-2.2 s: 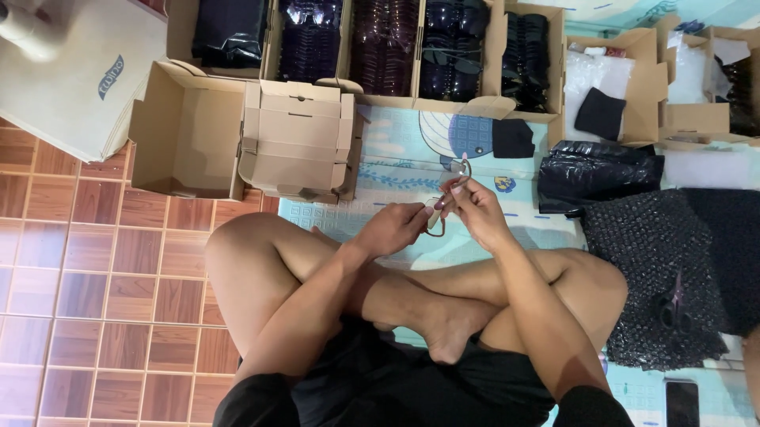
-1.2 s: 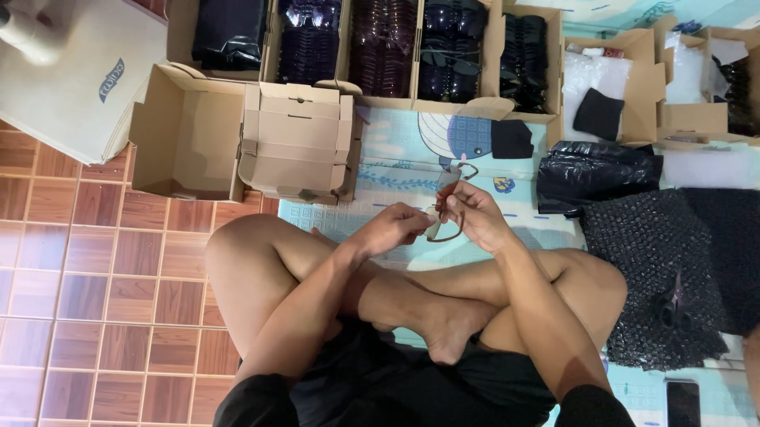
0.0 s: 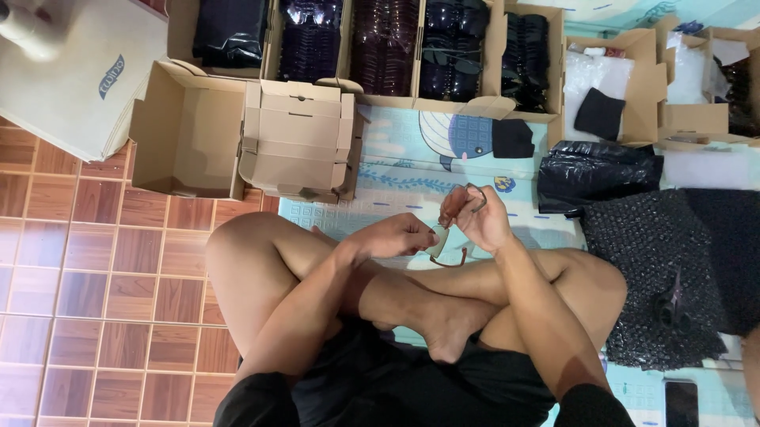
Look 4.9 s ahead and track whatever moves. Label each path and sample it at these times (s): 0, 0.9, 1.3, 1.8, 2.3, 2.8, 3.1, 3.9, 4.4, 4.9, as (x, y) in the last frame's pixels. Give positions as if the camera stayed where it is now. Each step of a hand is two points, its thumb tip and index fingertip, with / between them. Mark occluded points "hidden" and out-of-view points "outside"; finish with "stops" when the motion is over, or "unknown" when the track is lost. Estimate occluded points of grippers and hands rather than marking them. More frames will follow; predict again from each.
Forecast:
thin-framed eyeglasses: (445, 227) (442, 207) (443, 208) (434, 211) (432, 214) (434, 214) (434, 215) (442, 202) (435, 211) (437, 210)
left hand: (437, 239)/(414, 252) (433, 223)/(417, 240) (435, 220)/(419, 241) (436, 225)/(411, 242) (432, 228)/(413, 244) (434, 228)/(414, 245) (434, 230)/(415, 247) (435, 213)/(420, 235) (429, 198)/(419, 204) (430, 207)/(424, 179)
right hand: (471, 186)/(452, 209) (446, 200)/(444, 201) (445, 202)/(441, 203) (429, 207)/(431, 215) (424, 213)/(425, 214) (431, 206)/(428, 207) (434, 198)/(433, 214) (446, 201)/(440, 201) (438, 206)/(436, 217) (439, 208)/(440, 216)

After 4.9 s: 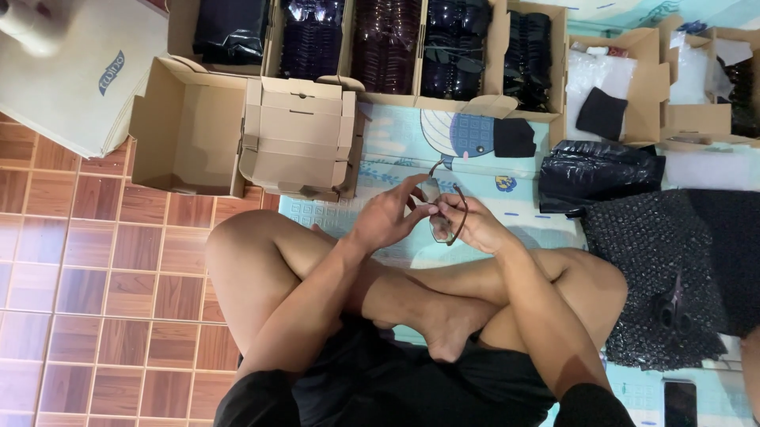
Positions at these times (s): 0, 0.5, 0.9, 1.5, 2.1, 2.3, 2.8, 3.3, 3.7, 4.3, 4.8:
thin-framed eyeglasses: (437, 209) (435, 210) (438, 213) (436, 223) (435, 223) (435, 221) (436, 218) (435, 215) (425, 226) (435, 214) (436, 215)
left hand: (430, 206)/(424, 177) (425, 206)/(414, 187) (426, 206)/(416, 191) (418, 191)/(418, 194) (414, 193)/(421, 195) (414, 188)/(422, 192) (420, 194)/(423, 191) (425, 205)/(425, 187) (416, 198)/(412, 203) (424, 203)/(427, 188) (416, 189)/(421, 197)
right hand: (440, 206)/(440, 215) (436, 202)/(433, 216) (438, 206)/(440, 217) (432, 215)/(434, 227) (431, 215)/(432, 225) (431, 214)/(434, 226) (434, 212)/(435, 223) (435, 211)/(434, 219) (423, 223)/(429, 233) (434, 204)/(432, 215) (437, 208)/(436, 219)

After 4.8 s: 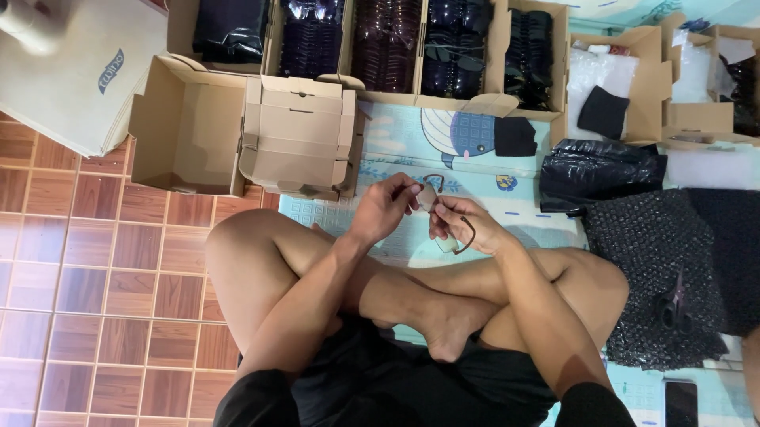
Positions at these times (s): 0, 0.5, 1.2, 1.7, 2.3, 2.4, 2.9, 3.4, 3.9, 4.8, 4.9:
thin-framed eyeglasses: (436, 213) (439, 210) (435, 216) (435, 216) (435, 242) (434, 243) (437, 233) (434, 208) (419, 191) (460, 149) (458, 150)
left hand: (415, 187)/(421, 196) (427, 206)/(425, 180) (416, 202)/(419, 193) (417, 191)/(420, 196) (430, 208)/(429, 214) (432, 211)/(431, 219) (426, 199)/(427, 208) (411, 182)/(415, 190) (388, 169)/(397, 175) (368, 168)/(369, 160) (372, 169)/(375, 162)
right hand: (436, 207)/(435, 218) (438, 201)/(436, 212) (435, 209)/(434, 219) (434, 208)/(433, 222) (445, 192)/(432, 234) (443, 195)/(433, 237) (442, 196)/(432, 226) (439, 201)/(431, 211) (440, 201)/(429, 207) (462, 188)/(458, 172) (462, 187)/(460, 172)

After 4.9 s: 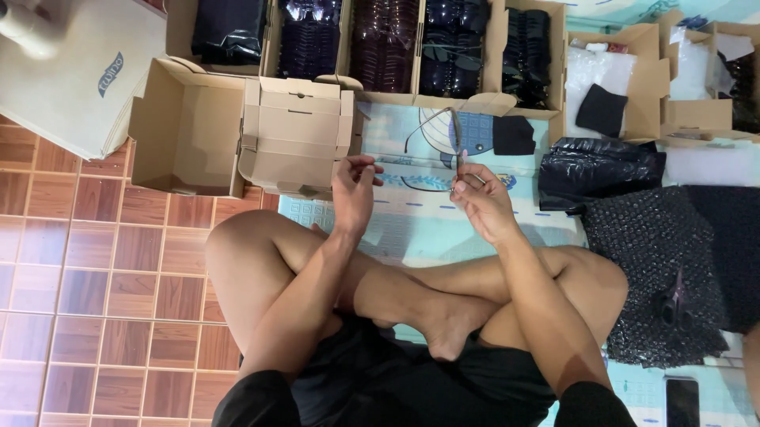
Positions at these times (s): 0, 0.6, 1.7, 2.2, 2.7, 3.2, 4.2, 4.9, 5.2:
thin-framed eyeglasses: (456, 149) (426, 184) (436, 187) (433, 198) (433, 206) (443, 212) (409, 207) (401, 226) (389, 210)
left hand: (369, 169)/(373, 162) (418, 192)/(425, 184) (406, 183)/(419, 179) (425, 190)/(419, 192) (439, 214)/(434, 198) (433, 211)/(432, 200) (422, 191)/(424, 178) (419, 195)/(425, 188) (401, 175)/(403, 169)
right hand: (460, 186)/(458, 171) (437, 199)/(436, 196) (489, 167)/(454, 166) (434, 211)/(427, 204) (438, 199)/(434, 191) (447, 190)/(446, 183) (450, 191)/(446, 189) (441, 203)/(442, 199) (445, 199)/(443, 193)

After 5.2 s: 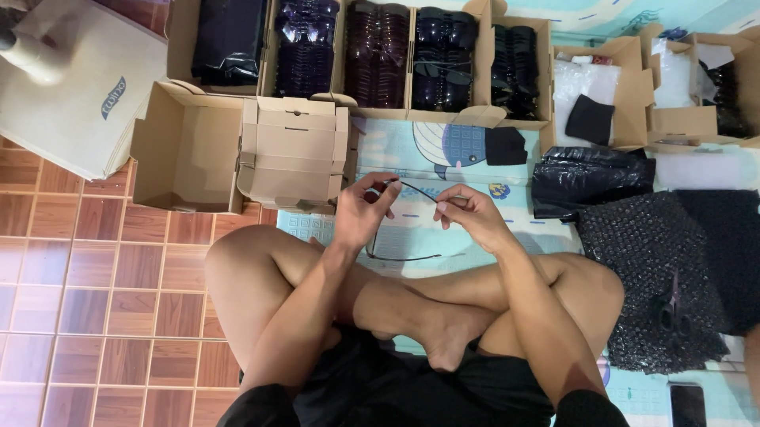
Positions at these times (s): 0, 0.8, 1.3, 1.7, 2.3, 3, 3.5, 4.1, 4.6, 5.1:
thin-framed eyeglasses: (385, 221) (413, 212) (416, 215) (407, 197) (410, 191) (414, 184) (409, 176) (404, 173) (401, 162) (399, 160)
left hand: (394, 186)/(397, 181) (402, 194)/(407, 184) (406, 195)/(407, 187) (398, 181)/(392, 170) (402, 181)/(398, 170) (425, 218)/(418, 198) (426, 214)/(419, 196) (410, 201)/(409, 186) (403, 188)/(394, 166) (404, 186)/(394, 162)
right hand: (439, 209)/(437, 203) (484, 191)/(470, 184) (484, 187)/(470, 176) (458, 193)/(446, 180) (431, 212)/(428, 209) (427, 216)/(427, 210) (426, 214)/(425, 214) (433, 208)/(432, 207) (445, 198)/(443, 194) (467, 182)/(453, 185)

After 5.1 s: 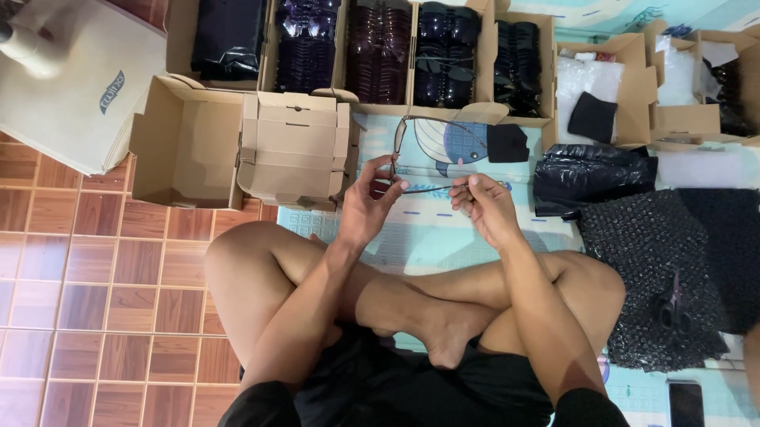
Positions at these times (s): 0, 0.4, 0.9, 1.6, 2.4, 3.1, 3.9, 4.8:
thin-framed eyeglasses: (401, 157) (401, 161) (399, 165) (388, 221) (403, 243) (407, 240) (398, 227) (399, 176)
left hand: (406, 183)/(396, 158) (411, 186)/(401, 172) (410, 184)/(399, 177) (393, 181)/(402, 178) (422, 215)/(424, 204) (420, 210)/(427, 199) (412, 195)/(418, 185) (404, 187)/(397, 160)
right hand: (470, 179)/(456, 182) (484, 175)/(466, 179) (462, 182)/(460, 180) (449, 209)/(445, 200) (435, 213)/(432, 209) (432, 212)/(432, 201) (440, 209)/(434, 197) (464, 188)/(457, 184)

